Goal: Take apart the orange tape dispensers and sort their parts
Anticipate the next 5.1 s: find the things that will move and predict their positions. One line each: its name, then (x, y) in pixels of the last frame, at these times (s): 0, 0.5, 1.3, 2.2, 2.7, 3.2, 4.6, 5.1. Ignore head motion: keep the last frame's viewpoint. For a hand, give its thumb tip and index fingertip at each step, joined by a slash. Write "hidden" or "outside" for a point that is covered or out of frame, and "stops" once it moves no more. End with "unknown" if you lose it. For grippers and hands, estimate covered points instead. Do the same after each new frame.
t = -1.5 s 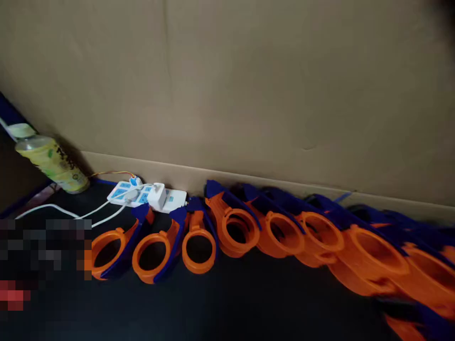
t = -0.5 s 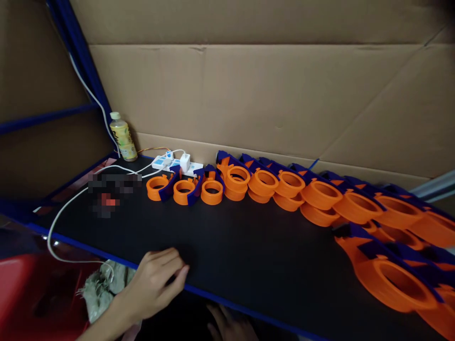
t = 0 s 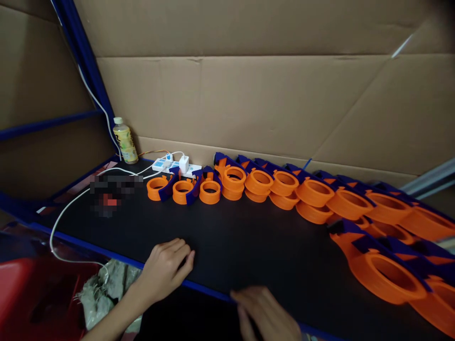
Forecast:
orange tape dispenser body: (160, 188) (160, 188) (160, 188) (157, 185) (201, 238) (225, 257) (200, 278) (197, 273)
long blue plastic cover: hidden hidden hidden hidden (227, 258) (260, 264) (303, 261) (330, 267)
small blue end cap: hidden hidden hidden hidden (221, 206) (227, 215) (200, 229) (205, 229)
left hand: (191, 251)/(186, 262) (199, 246)/(193, 253) (179, 226)/(171, 234) (162, 196)/(159, 193) (196, 268)/(201, 264) (203, 232)/(212, 225) (204, 235)/(209, 219) (198, 227)/(212, 231)
right hand: (245, 290)/(234, 281) (225, 248)/(225, 253) (226, 256)/(223, 257) (227, 257)/(223, 257) (232, 242)/(231, 223) (242, 237)/(237, 222) (303, 246)/(304, 231) (314, 268)/(310, 258)

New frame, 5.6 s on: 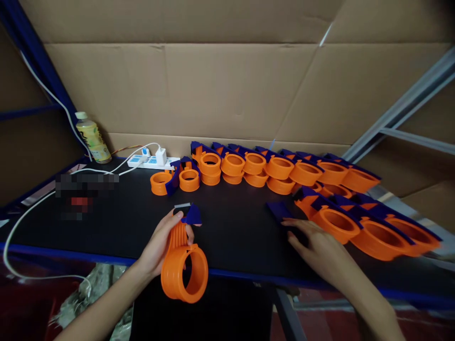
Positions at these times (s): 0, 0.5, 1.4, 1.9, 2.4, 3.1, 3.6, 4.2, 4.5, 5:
orange tape dispenser body: (183, 263) (188, 274) (194, 271) (178, 270) (183, 275) (183, 277) (184, 278) (185, 280) (181, 281) (159, 263)
small blue end cap: (193, 216) (200, 221) (197, 216) (204, 223) (207, 212) (215, 212) (227, 210) hidden hidden hidden
serrated metal blade: (183, 206) (190, 212) (185, 209) (175, 210) (185, 214) (188, 215) (189, 216) (191, 218) (187, 220) (188, 223)
black roller: hidden (189, 218) (186, 215) (178, 215) (186, 219) (188, 222) (190, 223) (192, 225) (182, 220) (166, 212)
left hand: (183, 211)/(193, 217) (191, 219)/(192, 221) (187, 212)/(186, 221) (180, 212)/(179, 221) (190, 217)/(189, 225) (192, 218)/(192, 222) (193, 220)/(195, 222) (195, 223)/(197, 223) (191, 221)/(193, 222) (169, 208)/(173, 207)
right hand: (289, 230)/(284, 223) (213, 235)/(209, 208) (206, 222)/(197, 203) (205, 216)/(202, 211) (213, 209)/(209, 205) (215, 215)/(210, 206) (229, 215)/(221, 199) (208, 215)/(201, 208) (198, 219)/(197, 220) (198, 224)/(195, 225)

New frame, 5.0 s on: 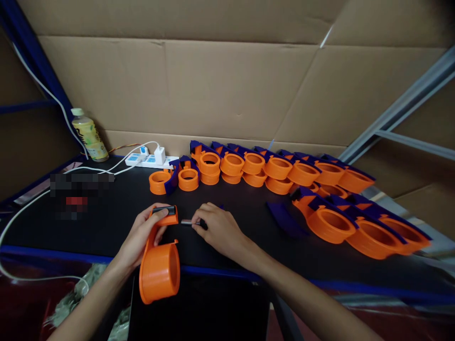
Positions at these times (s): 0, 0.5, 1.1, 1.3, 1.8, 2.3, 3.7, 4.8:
orange tape dispenser body: (159, 263) (159, 268) (155, 260) (154, 262) (155, 261) (156, 263) (181, 207) (133, 183)
black roller: (166, 211) (170, 215) (189, 210) (190, 214) (186, 217) (185, 215) hidden (182, 192)
left hand: (169, 208)/(173, 207) (172, 210)/(176, 211) (164, 205)/(168, 207) (165, 206)/(170, 206) (166, 207)/(171, 208) (167, 208)/(173, 209) (170, 222)/(169, 199) (130, 175)/(126, 174)
right hand: (198, 223)/(195, 224) (195, 217)/(191, 217) (189, 211)/(188, 207) (185, 216)/(184, 210) (187, 226)/(179, 213) (188, 219)/(182, 213) (177, 238)/(182, 196) (223, 233)/(217, 211)

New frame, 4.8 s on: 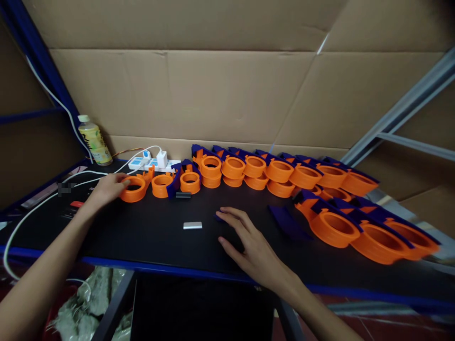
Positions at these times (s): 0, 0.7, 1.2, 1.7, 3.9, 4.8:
orange tape dispenser body: (164, 185) (165, 184) (163, 179) (195, 233) (171, 262) (198, 292)
long blue plastic cover: hidden (175, 184) (175, 178) (217, 239) (285, 214) (279, 216)
small blue end cap: hidden hidden (176, 160) (211, 195) (168, 213) (199, 234)
left hand: (133, 179)/(129, 178) (166, 192)/(168, 186) (160, 186)/(160, 184) (186, 263)/(202, 261) (161, 212)/(181, 208) (191, 234)/(194, 235)
right hand: (225, 237)/(218, 215) (225, 240)/(217, 219) (225, 239)/(215, 223) (215, 215)/(219, 184) (286, 200)/(287, 197) (205, 245)/(199, 230)

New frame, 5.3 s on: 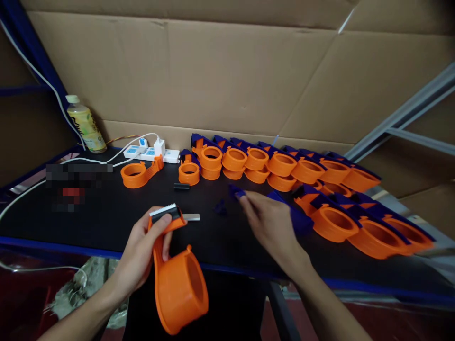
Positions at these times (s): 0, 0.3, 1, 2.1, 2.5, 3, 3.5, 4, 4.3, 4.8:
orange tape dispenser body: (177, 280) (174, 283) (177, 288) (159, 268) (160, 269) (160, 270) (160, 264) (162, 244) (161, 217) (153, 196)
small blue end cap: (237, 193) (230, 220) stops
serrated metal blade: (163, 210) (170, 211) (180, 218) (188, 217) stops
black roller: (166, 216) (174, 217) (182, 224) (163, 214) (163, 215) (164, 215) (182, 200) (183, 192) stops
left hand: (174, 216)/(178, 221) (176, 217)/(183, 218) (185, 221)/(192, 220) (166, 214)/(169, 212) (166, 213)/(169, 212) (169, 213)/(171, 215) (164, 207)/(165, 212) (150, 201)/(156, 200) (142, 202)/(136, 184) (142, 202)/(145, 192)
right hand: (238, 202)/(231, 197) (239, 207)/(237, 199) (221, 220)/(216, 202) (198, 217)/(197, 219) (192, 220)/(192, 223) (176, 223)/(168, 210) (188, 202)/(186, 195) (178, 238)/(173, 209) (159, 242)/(164, 204) (156, 223)/(161, 191)

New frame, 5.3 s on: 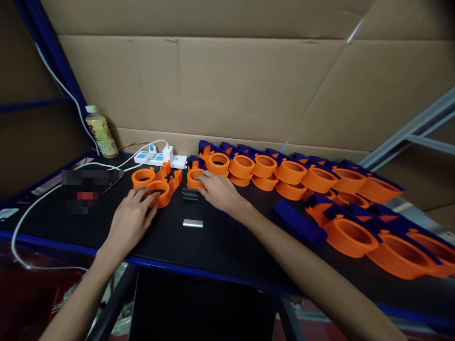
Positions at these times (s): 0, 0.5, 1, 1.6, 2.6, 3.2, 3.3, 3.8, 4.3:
orange tape dispenser body: (195, 176) (194, 171) (178, 248) (188, 278) (181, 269) (192, 290) (195, 291) (176, 282) (174, 286)
long blue plastic cover: hidden hidden (189, 224) (213, 234) (292, 211) (301, 217) stops
small blue end cap: (193, 160) (193, 153) (164, 200) (179, 216) (180, 211) (202, 227) (201, 227) (245, 195) (240, 215)
left hand: (158, 203)/(162, 192) (159, 198)/(163, 181) (168, 197)/(177, 191) (184, 216)/(191, 205) (174, 208)/(195, 205) (194, 221)/(194, 231) (193, 222)/(193, 231) (178, 212)/(181, 220) (190, 221)/(193, 220)
right hand: (201, 186)/(196, 177) (200, 177)/(196, 172) (193, 256)/(190, 235) (218, 221)/(212, 222) (296, 200)/(297, 199) (205, 233)/(203, 214) (207, 233)/(203, 215) (246, 203)/(238, 197) (246, 210)/(242, 206)

